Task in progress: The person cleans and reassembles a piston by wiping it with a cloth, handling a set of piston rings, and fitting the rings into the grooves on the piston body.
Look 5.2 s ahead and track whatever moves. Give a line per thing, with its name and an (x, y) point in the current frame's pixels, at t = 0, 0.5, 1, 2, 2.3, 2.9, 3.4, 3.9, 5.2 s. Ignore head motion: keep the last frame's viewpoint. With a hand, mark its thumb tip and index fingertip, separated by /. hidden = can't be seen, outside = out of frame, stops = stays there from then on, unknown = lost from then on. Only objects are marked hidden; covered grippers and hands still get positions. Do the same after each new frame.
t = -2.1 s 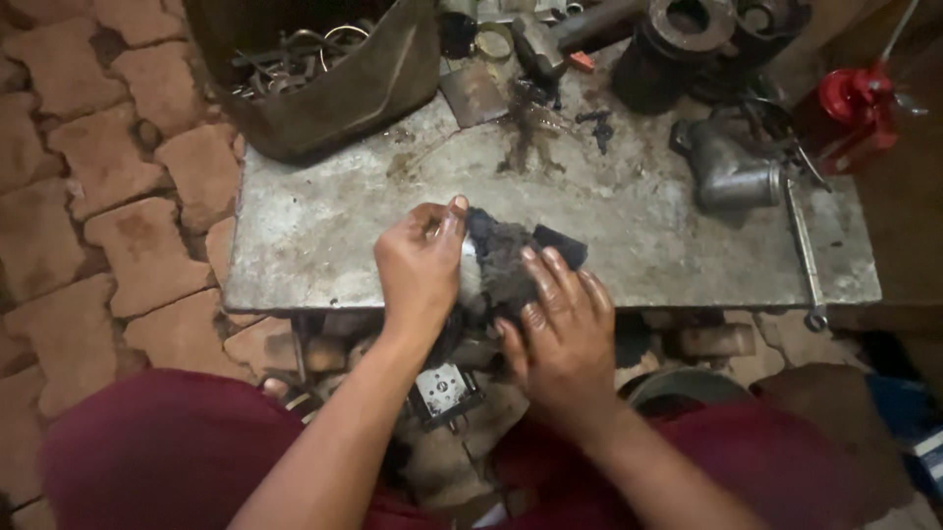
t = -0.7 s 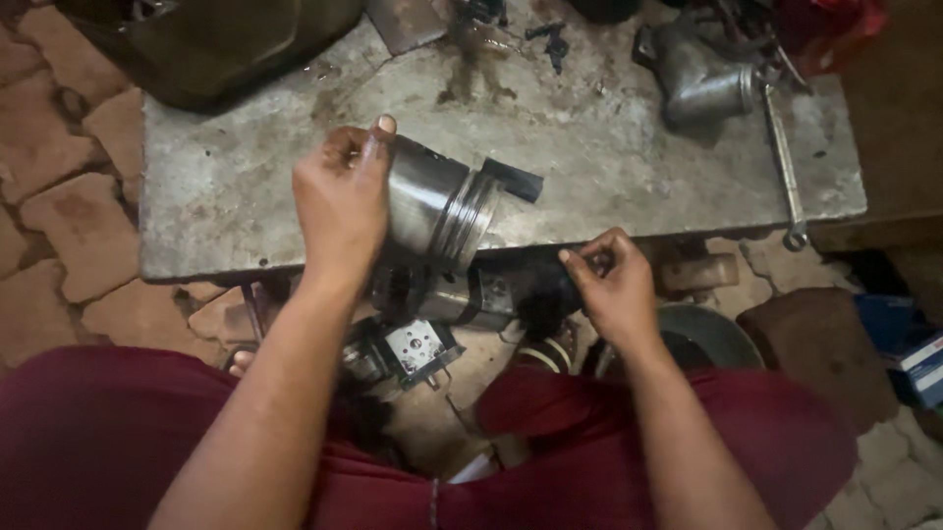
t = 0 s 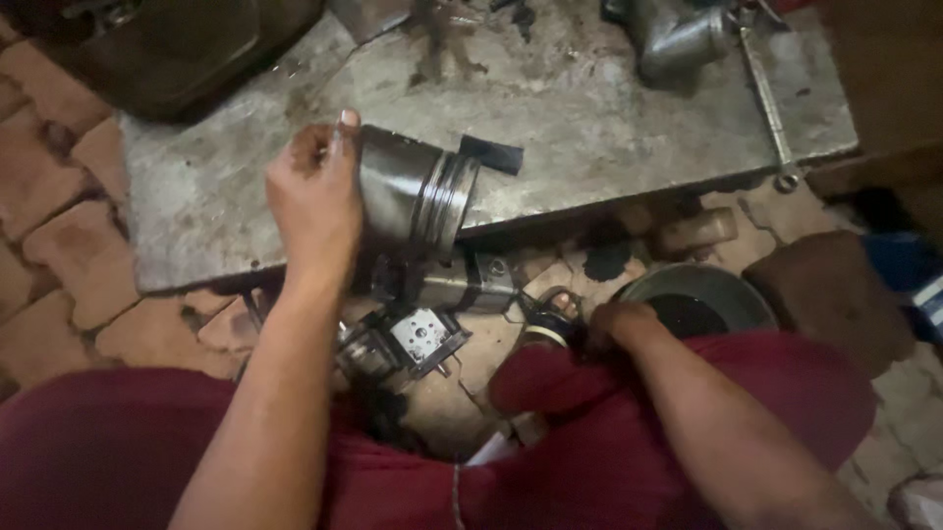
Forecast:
metal piston: (413, 190) (416, 198) (412, 194) (398, 200) (394, 202) (422, 200) (384, 144) (377, 192) (413, 192)
dark cloth rag: (592, 339) (579, 288) (578, 313) (419, 205) (441, 167) (453, 125) (394, 211) (407, 186) (394, 354)
left hand: (351, 119)/(352, 140) (353, 124)/(357, 147) (349, 122)/(355, 150) (356, 119)/(358, 176) (352, 111)/(353, 168) (359, 127)/(356, 178) (357, 131)/(370, 160) (347, 133)/(349, 172) (348, 130)/(345, 171)
right hand: (586, 357)/(603, 338) (579, 267)/(574, 267) (554, 292)/(567, 275) (429, 212)/(427, 147) (442, 187)/(432, 129) (434, 132)/(435, 125) (435, 247)/(419, 181) (389, 244)/(406, 140) (438, 384)/(419, 344)

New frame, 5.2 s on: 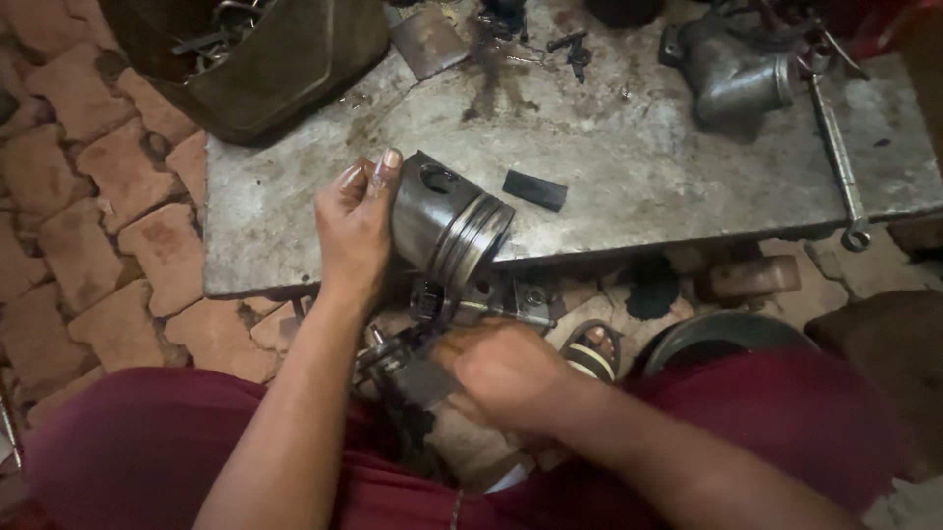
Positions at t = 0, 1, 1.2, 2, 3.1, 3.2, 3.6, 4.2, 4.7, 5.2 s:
metal piston: (446, 221) (440, 228) (467, 211) (477, 197) (480, 204) stops
dark cloth rag: (424, 368) (585, 307) stops
small black sandpaper strip: (535, 190) (535, 190) (548, 168) (534, 180) (510, 173) (504, 180) (496, 185) (484, 205) (496, 192) (493, 192)
left hand: (391, 162)/(386, 198) (397, 156)/(389, 158) (423, 141)/(414, 161) (444, 121)/(437, 171) (448, 115)/(448, 145) (447, 113)/(447, 145) (452, 115)/(451, 143) stops
right hand: (457, 405)/(442, 363) (591, 171)/(600, 127) (556, 183)/(563, 152) (549, 201)/(547, 192) (525, 180)/(511, 168) (522, 180)/(506, 170) (512, 182)/(489, 179) (511, 186)/(483, 190) (518, 179)/(493, 186) (516, 202)/(497, 193)

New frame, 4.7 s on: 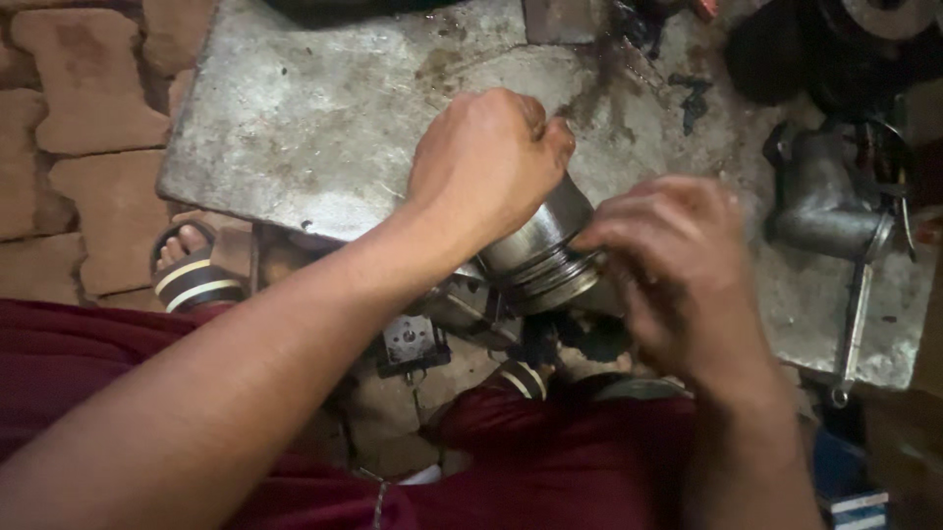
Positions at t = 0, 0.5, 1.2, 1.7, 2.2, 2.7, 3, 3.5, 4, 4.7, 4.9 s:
metal piston: (536, 244) (536, 242) (540, 239) (524, 233) (494, 270) (504, 259) (501, 265) (503, 266) (489, 259) (509, 270) (501, 273)
small black sandpaper strip: (578, 253) (571, 249) (581, 243) (594, 233) (552, 266) (580, 248) (532, 276) (553, 268) (554, 272) (556, 277) (521, 293)
left hand: (564, 124)/(540, 153) (559, 127)/(540, 150) (557, 127)/(535, 151) (552, 147)/(506, 167) (530, 166)/(492, 171) (536, 151)/(505, 169) (535, 158)/(503, 169) (536, 157)/(500, 170) (530, 157)/(498, 167) (544, 163)/(510, 175) (539, 166)/(509, 186)
right hand: (602, 244)/(576, 243) (587, 268)/(574, 251) (586, 261)/(571, 244) (597, 246)/(587, 226) (574, 271)/(561, 256) (595, 254)/(588, 238) (567, 274)/(556, 257) (588, 284)/(554, 254) (549, 287)/(508, 268) (582, 281)/(562, 260) (572, 287)/(548, 277)

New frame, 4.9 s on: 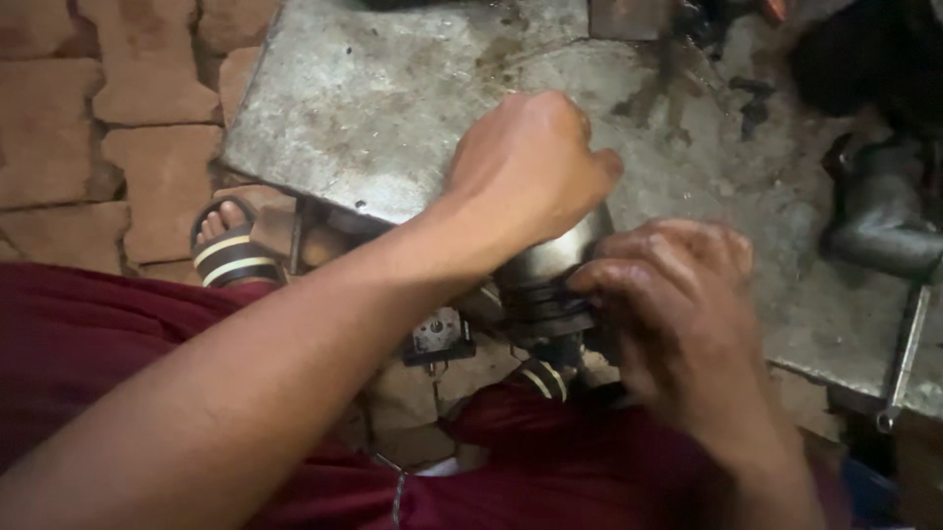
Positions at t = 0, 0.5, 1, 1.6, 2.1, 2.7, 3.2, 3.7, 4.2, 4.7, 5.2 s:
metal piston: (548, 268) (563, 266) (559, 262) (558, 259) (563, 260) (557, 265) (556, 267) (561, 268) (543, 251) (567, 262) (570, 269)
small black sandpaper strip: (575, 290) (627, 271) (600, 286) (601, 277) (624, 280) (599, 283) (598, 279) (598, 277) (615, 273) (632, 269) (638, 272)
left hand: (601, 163)/(566, 180) (609, 159)/(570, 172) (604, 156)/(559, 178) (610, 155)/(569, 163) (612, 155)/(567, 173) (610, 161)/(572, 164) (610, 165)/(569, 183) (616, 160)/(577, 168) (610, 166)/(571, 184) (616, 158)/(573, 172) (642, 162)/(596, 146)
right hand: (623, 290)/(602, 276) (633, 282)/(614, 264) (628, 285)/(606, 264) (625, 280)/(604, 264) (637, 292)/(605, 256) (610, 284)/(599, 268) (611, 279)/(598, 262) (647, 281)/(632, 268) (594, 302)/(571, 272) (644, 269)/(639, 255) (647, 278)/(648, 257)

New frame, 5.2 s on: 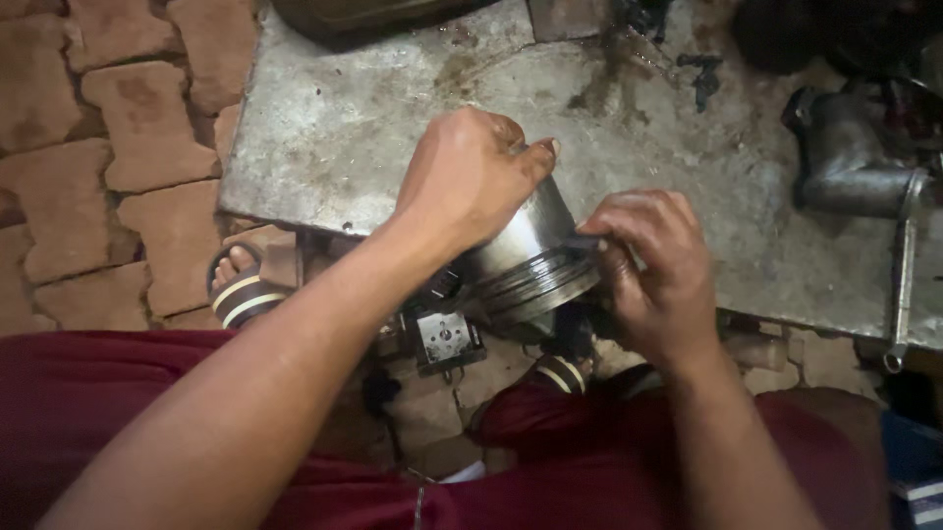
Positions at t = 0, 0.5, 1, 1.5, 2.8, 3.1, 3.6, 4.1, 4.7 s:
metal piston: (525, 250) (519, 232) (516, 228) (516, 228) (546, 231) (553, 230) (542, 232) (544, 239) (562, 235)
small black sandpaper strip: (584, 240) (550, 249) (531, 257) (536, 260) (603, 229) (602, 225) (577, 251) (588, 236) (614, 210)
left hand: (563, 139)/(526, 134) (543, 133)/(513, 159) (529, 134)/(486, 181) (525, 137)/(490, 178) (531, 138)/(487, 192) (536, 145)/(495, 192) (530, 146)/(492, 190) (580, 155)/(530, 186) (563, 154)/(518, 191)
right hand: (596, 244)/(586, 224) (598, 249)/(576, 233) (579, 248)/(567, 240) (574, 267)/(550, 250) (601, 245)/(594, 218) (612, 237)/(603, 214) (601, 270)/(595, 243) (589, 249)/(603, 230) (608, 207)/(613, 208)

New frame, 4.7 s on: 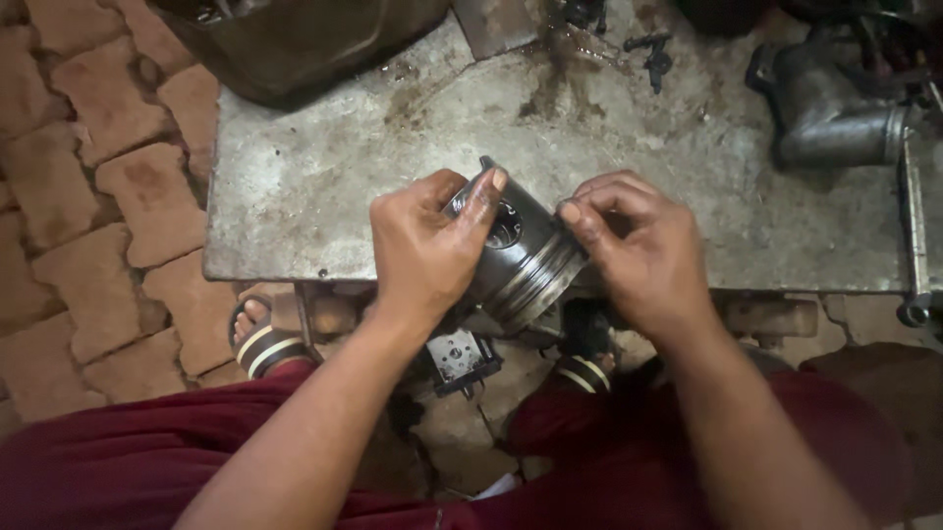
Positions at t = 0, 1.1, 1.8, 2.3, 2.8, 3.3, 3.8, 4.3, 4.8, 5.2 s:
small black sandpaper strip: (564, 215) (578, 231) (577, 219) (569, 221) (564, 240) (582, 215) (574, 217) (570, 239) (586, 224) (574, 227)
left hand: (497, 174)/(469, 215) (500, 176)/(470, 213) (496, 173)/(477, 208) (495, 173)/(475, 208) (500, 174)/(478, 201) (493, 177)/(479, 206) (482, 177)/(472, 200) (478, 188)/(473, 193) (487, 168)/(446, 228) (478, 166)/(444, 228)
right hand: (555, 214)/(565, 212) (558, 265)/(563, 247) (555, 261)/(563, 246) (546, 268)/(552, 250) (546, 277)/(549, 256) (556, 251)/(566, 245) (566, 258)/(570, 246) (540, 291)/(549, 263) (557, 265)/(562, 236) (561, 261)/(565, 229)

